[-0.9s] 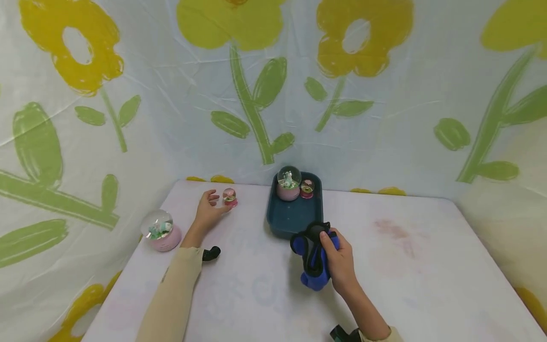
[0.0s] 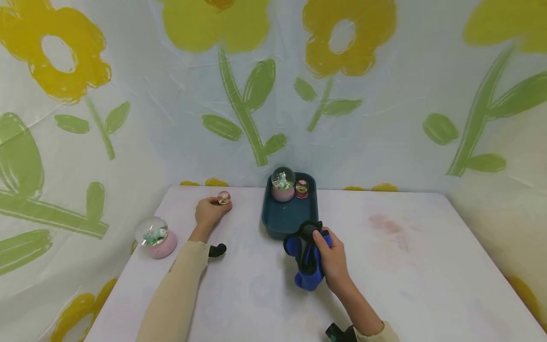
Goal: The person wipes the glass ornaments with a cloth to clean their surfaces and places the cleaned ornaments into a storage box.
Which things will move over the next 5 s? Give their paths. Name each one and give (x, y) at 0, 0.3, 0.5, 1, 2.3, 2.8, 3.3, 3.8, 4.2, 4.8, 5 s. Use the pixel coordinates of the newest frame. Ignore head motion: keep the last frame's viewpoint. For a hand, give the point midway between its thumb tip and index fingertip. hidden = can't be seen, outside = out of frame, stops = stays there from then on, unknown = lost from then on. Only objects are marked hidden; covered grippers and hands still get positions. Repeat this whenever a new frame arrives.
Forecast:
small snow globe with pink base: (224, 199) (224, 197) (229, 196) (254, 214) (279, 238) (275, 242) (278, 240) (283, 234) stops
blue and black cloth: (307, 255) (305, 255) (308, 253) (307, 241) (292, 244) (285, 248) (291, 247) (297, 244) (291, 243) (299, 245) (293, 245)
left hand: (234, 203) (233, 204) (239, 203) (261, 219) (291, 239) (288, 247) (293, 243) (297, 236) stops
right hand: (321, 232) (320, 234) (322, 231) (325, 219) (302, 224) (290, 237) (297, 228) (307, 223) (297, 231) (305, 225) (298, 230)

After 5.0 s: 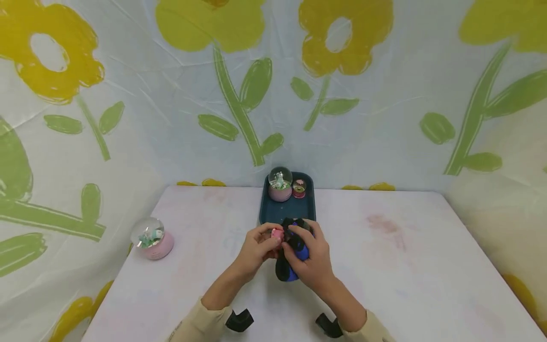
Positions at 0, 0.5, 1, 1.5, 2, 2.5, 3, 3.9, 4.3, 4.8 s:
left hand: (292, 236) (293, 237) (290, 236) (292, 239) (297, 247) (289, 242) (289, 241) (290, 246) (290, 244) (285, 245)

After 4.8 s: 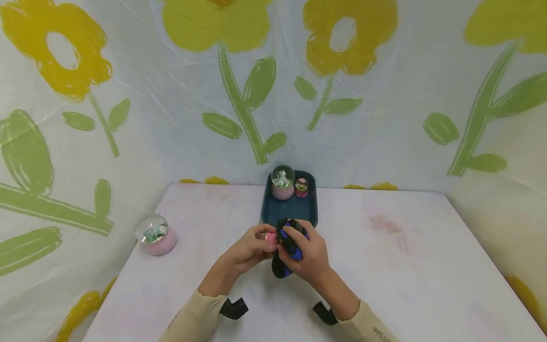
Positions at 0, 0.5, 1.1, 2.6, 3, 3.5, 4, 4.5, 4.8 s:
small snow globe with pink base: (273, 238) (276, 236) (275, 241) (280, 240) (278, 240) (278, 236) (276, 238) (279, 229) (277, 224)
blue and black cloth: (287, 247) (291, 243) (291, 247) (295, 247) (293, 248) (293, 242) (292, 243) (300, 235) (303, 234)
left hand: (286, 242) (289, 239) (289, 241) (293, 244) (291, 243) (289, 241) (288, 240) (288, 230) (287, 224)
right hand: (291, 236) (296, 224) (298, 236) (300, 230) (297, 232) (299, 227) (297, 228) (307, 220) (311, 220)

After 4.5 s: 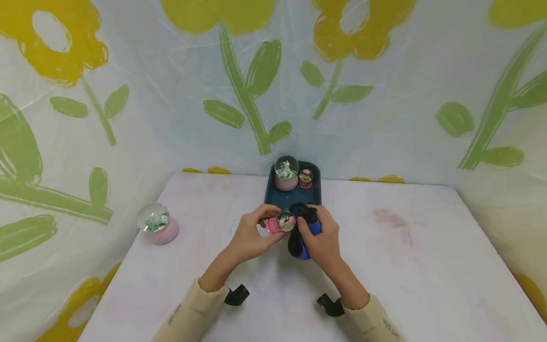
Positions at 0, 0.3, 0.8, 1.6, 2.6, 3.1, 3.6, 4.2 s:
small snow globe with pink base: (281, 223) (279, 218) (273, 219) (281, 227) (284, 226) (284, 227) (284, 239) (283, 232)
blue and black cloth: (303, 230) (306, 229) (300, 235) (292, 238) (298, 237) stops
left hand: (291, 224) (289, 218) (284, 214) (293, 223) (298, 225) (296, 225) (296, 230) (295, 225)
right hand: (310, 215) (314, 215) (308, 220) (296, 221) (305, 223) (305, 224) (302, 239) (303, 225)

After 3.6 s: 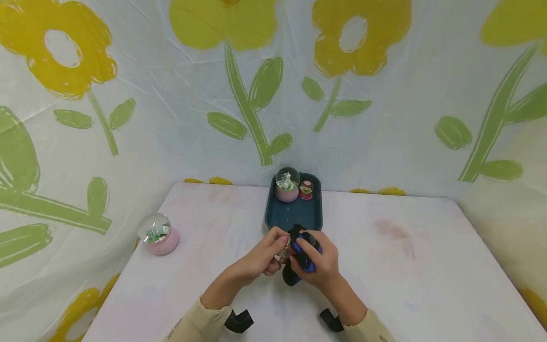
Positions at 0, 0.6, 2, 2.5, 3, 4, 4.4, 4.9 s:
small snow globe with pink base: (285, 250) (284, 243) (280, 245) (281, 238) (277, 242) (281, 243) (277, 246) (283, 249)
right hand: (303, 250) (304, 236) (295, 251) (302, 231) (296, 240) (301, 233) (296, 247) (303, 244)

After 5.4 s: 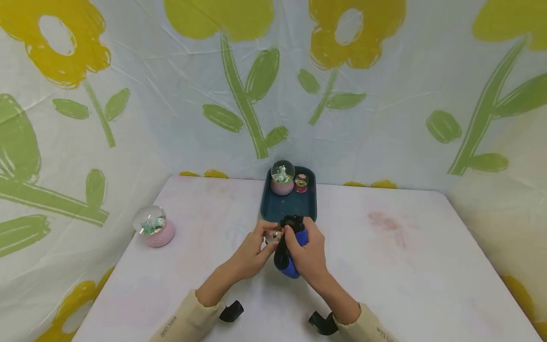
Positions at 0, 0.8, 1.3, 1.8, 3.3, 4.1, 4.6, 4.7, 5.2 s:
small snow globe with pink base: (274, 236) (279, 240) (280, 230) (272, 203) (299, 192) stops
blue and black cloth: (290, 246) (294, 248) (304, 244) (336, 249) (340, 248) (339, 245) (342, 246) stops
left hand: (288, 235) (289, 234) (288, 227) (282, 201) (311, 190) stops
right hand: (296, 226) (298, 229) (307, 226) (343, 230) (348, 228) stops

